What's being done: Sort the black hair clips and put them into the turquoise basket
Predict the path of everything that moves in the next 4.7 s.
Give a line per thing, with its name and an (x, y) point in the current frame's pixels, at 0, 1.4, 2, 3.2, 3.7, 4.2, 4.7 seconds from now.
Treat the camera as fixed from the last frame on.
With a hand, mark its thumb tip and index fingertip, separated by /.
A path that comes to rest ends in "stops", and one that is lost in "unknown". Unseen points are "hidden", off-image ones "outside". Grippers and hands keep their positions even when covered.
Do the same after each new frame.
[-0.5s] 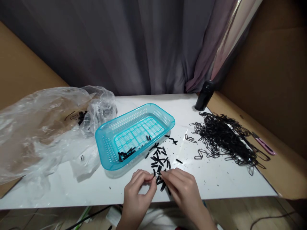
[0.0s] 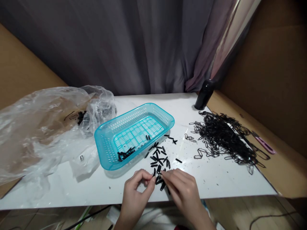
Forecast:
small black hair clip: (154, 173) (153, 166) (154, 166) (156, 168) (157, 169) (159, 172) (158, 171)
small trimming blade tool: (161, 174) (166, 168) (165, 168) (164, 169) (164, 170) (164, 171) (166, 168)
left hand: (152, 177)/(150, 186) (148, 174)/(150, 170) (151, 167)/(152, 168) (152, 169)/(149, 173) (154, 172)/(156, 168) (157, 175)/(160, 184) (152, 170)/(155, 177)
right hand: (168, 179)/(160, 177) (169, 173)/(166, 171) (169, 173)/(165, 170) (168, 175)/(163, 171) (168, 174)/(163, 172) (168, 175)/(163, 173) (169, 173)/(166, 171)

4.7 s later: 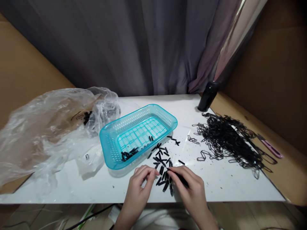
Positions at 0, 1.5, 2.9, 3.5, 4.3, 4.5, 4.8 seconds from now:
small black hair clip: (161, 172) (162, 172) (163, 172) (166, 177) (163, 173) stops
small trimming blade tool: (169, 169) (168, 173) (170, 176) stops
left hand: (155, 170)/(158, 177) (158, 174)/(161, 178) (160, 176)/(162, 181) (162, 180)/(166, 188) (159, 178)/(163, 181) stops
right hand: (172, 174)/(169, 172) (173, 176)/(167, 174) (175, 179)/(169, 176) stops

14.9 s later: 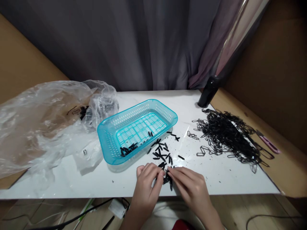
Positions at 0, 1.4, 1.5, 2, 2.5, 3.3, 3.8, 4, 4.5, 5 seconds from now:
small black hair clip: (164, 170) (165, 173) (164, 173) (123, 155) hidden hidden hidden hidden hidden hidden
left hand: (160, 171)/(164, 179) (162, 171)/(165, 180) (161, 171)/(165, 180) (122, 164)/(127, 165) (150, 170)/(154, 168) (162, 166)/(160, 170) (163, 168)/(161, 171) (161, 167)/(162, 170) (158, 169)/(161, 171) (159, 166)/(159, 165)

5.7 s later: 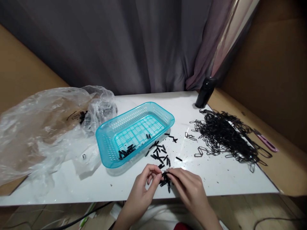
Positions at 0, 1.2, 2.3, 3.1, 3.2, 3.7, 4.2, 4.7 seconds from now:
small black hair clip: (163, 174) (158, 168) (160, 168) (160, 174) (160, 174) (156, 170) (156, 170) (158, 168)
small trimming blade tool: (167, 173) (169, 170) (167, 172) (166, 175) (166, 175) (166, 173) (170, 163) (164, 170)
left hand: (159, 173)/(159, 174) (158, 170)/(155, 179) (159, 171)/(157, 180) (159, 178)/(160, 183) (158, 178)/(159, 183) (154, 174)/(155, 180) (156, 173)/(156, 180) (159, 171)/(158, 178)
right hand: (173, 177)/(167, 172) (174, 178)/(169, 166) (169, 175)/(169, 174) (167, 177)/(171, 183) (167, 178)/(172, 186) (166, 175)/(175, 187) (172, 165)/(172, 170) (171, 177)/(165, 172)

